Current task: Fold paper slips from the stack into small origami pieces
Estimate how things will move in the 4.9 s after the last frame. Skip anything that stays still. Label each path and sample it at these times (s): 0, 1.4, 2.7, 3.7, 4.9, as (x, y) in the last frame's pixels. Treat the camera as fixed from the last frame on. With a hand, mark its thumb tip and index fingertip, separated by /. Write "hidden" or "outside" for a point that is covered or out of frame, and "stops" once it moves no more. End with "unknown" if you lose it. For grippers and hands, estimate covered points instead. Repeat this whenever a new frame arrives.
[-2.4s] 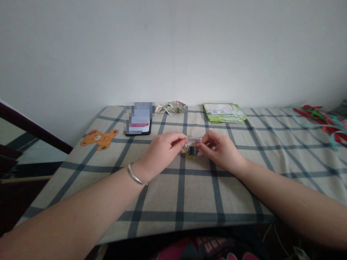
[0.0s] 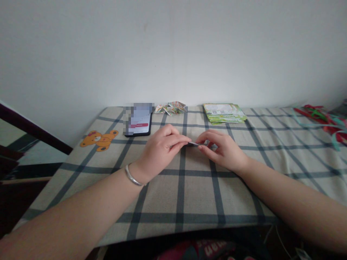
left hand: (185, 142)/(191, 140) (184, 146)/(193, 142) (187, 155)/(191, 155) (189, 160)/(198, 151) (191, 162)/(198, 152)
right hand: (199, 148)/(197, 146) (201, 142)/(196, 139) (206, 148)/(200, 149) (200, 142)/(198, 143) (201, 146)/(196, 146)

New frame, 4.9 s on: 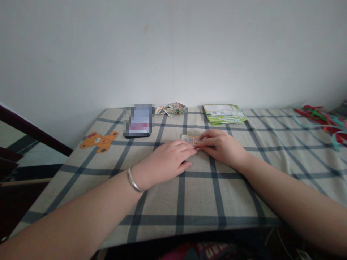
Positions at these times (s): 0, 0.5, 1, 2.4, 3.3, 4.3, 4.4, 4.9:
left hand: (191, 163)/(198, 153) (191, 163)/(196, 149) (193, 167)/(195, 149) (192, 167)/(195, 149) (192, 169)/(195, 152) (191, 162)/(192, 149) (190, 161)/(192, 149) (188, 156)/(187, 151)
right hand: (201, 148)/(196, 147) (199, 145)/(195, 145) (200, 150)/(197, 151) (205, 148)/(200, 148) (209, 143)/(206, 144) (208, 140)/(208, 142) (208, 140)/(209, 143) (204, 147)/(202, 146)

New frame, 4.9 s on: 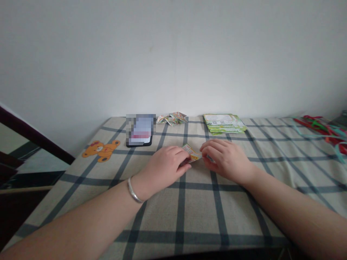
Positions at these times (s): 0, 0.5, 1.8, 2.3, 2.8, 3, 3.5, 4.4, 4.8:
folded printed paper slip: (192, 154) (191, 152) (199, 158) (198, 158) (196, 156) stops
left hand: (189, 166)/(187, 161) (186, 155)/(187, 152) (189, 169)/(196, 166) (188, 168)/(196, 165) (189, 167)/(195, 166) (188, 169)/(195, 166) (187, 171)/(195, 169) stops
right hand: (205, 157)/(203, 156) (201, 160)/(197, 150) (210, 156)/(202, 156) (212, 162)/(201, 163) (202, 164)/(201, 165) (203, 164)/(200, 165) (206, 161)/(200, 163) (201, 155)/(201, 155) (204, 158)/(197, 157)

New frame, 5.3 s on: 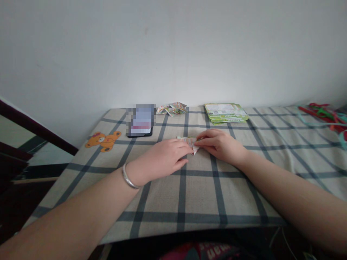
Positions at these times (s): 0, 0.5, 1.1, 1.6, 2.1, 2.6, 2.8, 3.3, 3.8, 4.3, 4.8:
right hand: (201, 146)/(194, 146) (201, 146)/(193, 144) (202, 147)/(196, 147) (200, 146)/(194, 147) (201, 145)/(199, 145) (200, 145)/(198, 143) (201, 147)/(199, 148) (202, 155)/(201, 156) (203, 154)/(202, 155) (207, 149)/(208, 152) (208, 146)/(209, 149)

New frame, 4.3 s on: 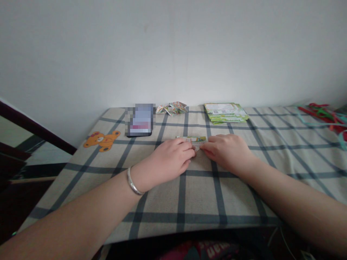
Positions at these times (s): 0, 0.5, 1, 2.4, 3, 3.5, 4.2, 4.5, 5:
left hand: (191, 159)/(194, 157) (193, 163)/(194, 158) (191, 167)/(194, 157) (182, 149)/(179, 146) (187, 154)/(198, 143) (187, 156)/(191, 152) (181, 147)/(186, 149) (180, 149)/(190, 152) (180, 148)/(188, 154)
right hand: (206, 149)/(208, 151) (208, 146)/(208, 149) (209, 143)/(211, 148) (204, 144)/(204, 141) (201, 147)/(199, 141) (203, 144)/(202, 141) (203, 150)/(197, 150) (203, 147)/(195, 145) (201, 146)/(197, 147)

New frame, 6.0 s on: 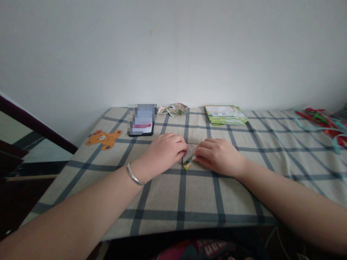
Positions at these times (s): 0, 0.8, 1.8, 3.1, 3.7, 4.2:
folded printed paper slip: (190, 155) (190, 153) (191, 152) stops
left hand: (184, 153)/(185, 153) (184, 152)/(187, 152) (189, 153)/(186, 153) (189, 157)/(193, 156) (187, 157)/(193, 155) (180, 155)/(185, 156)
right hand: (196, 159)/(199, 158) (199, 154)/(201, 156) (196, 149)/(198, 151) (198, 146)/(195, 147) (202, 152)/(197, 155) (208, 153)/(204, 155)

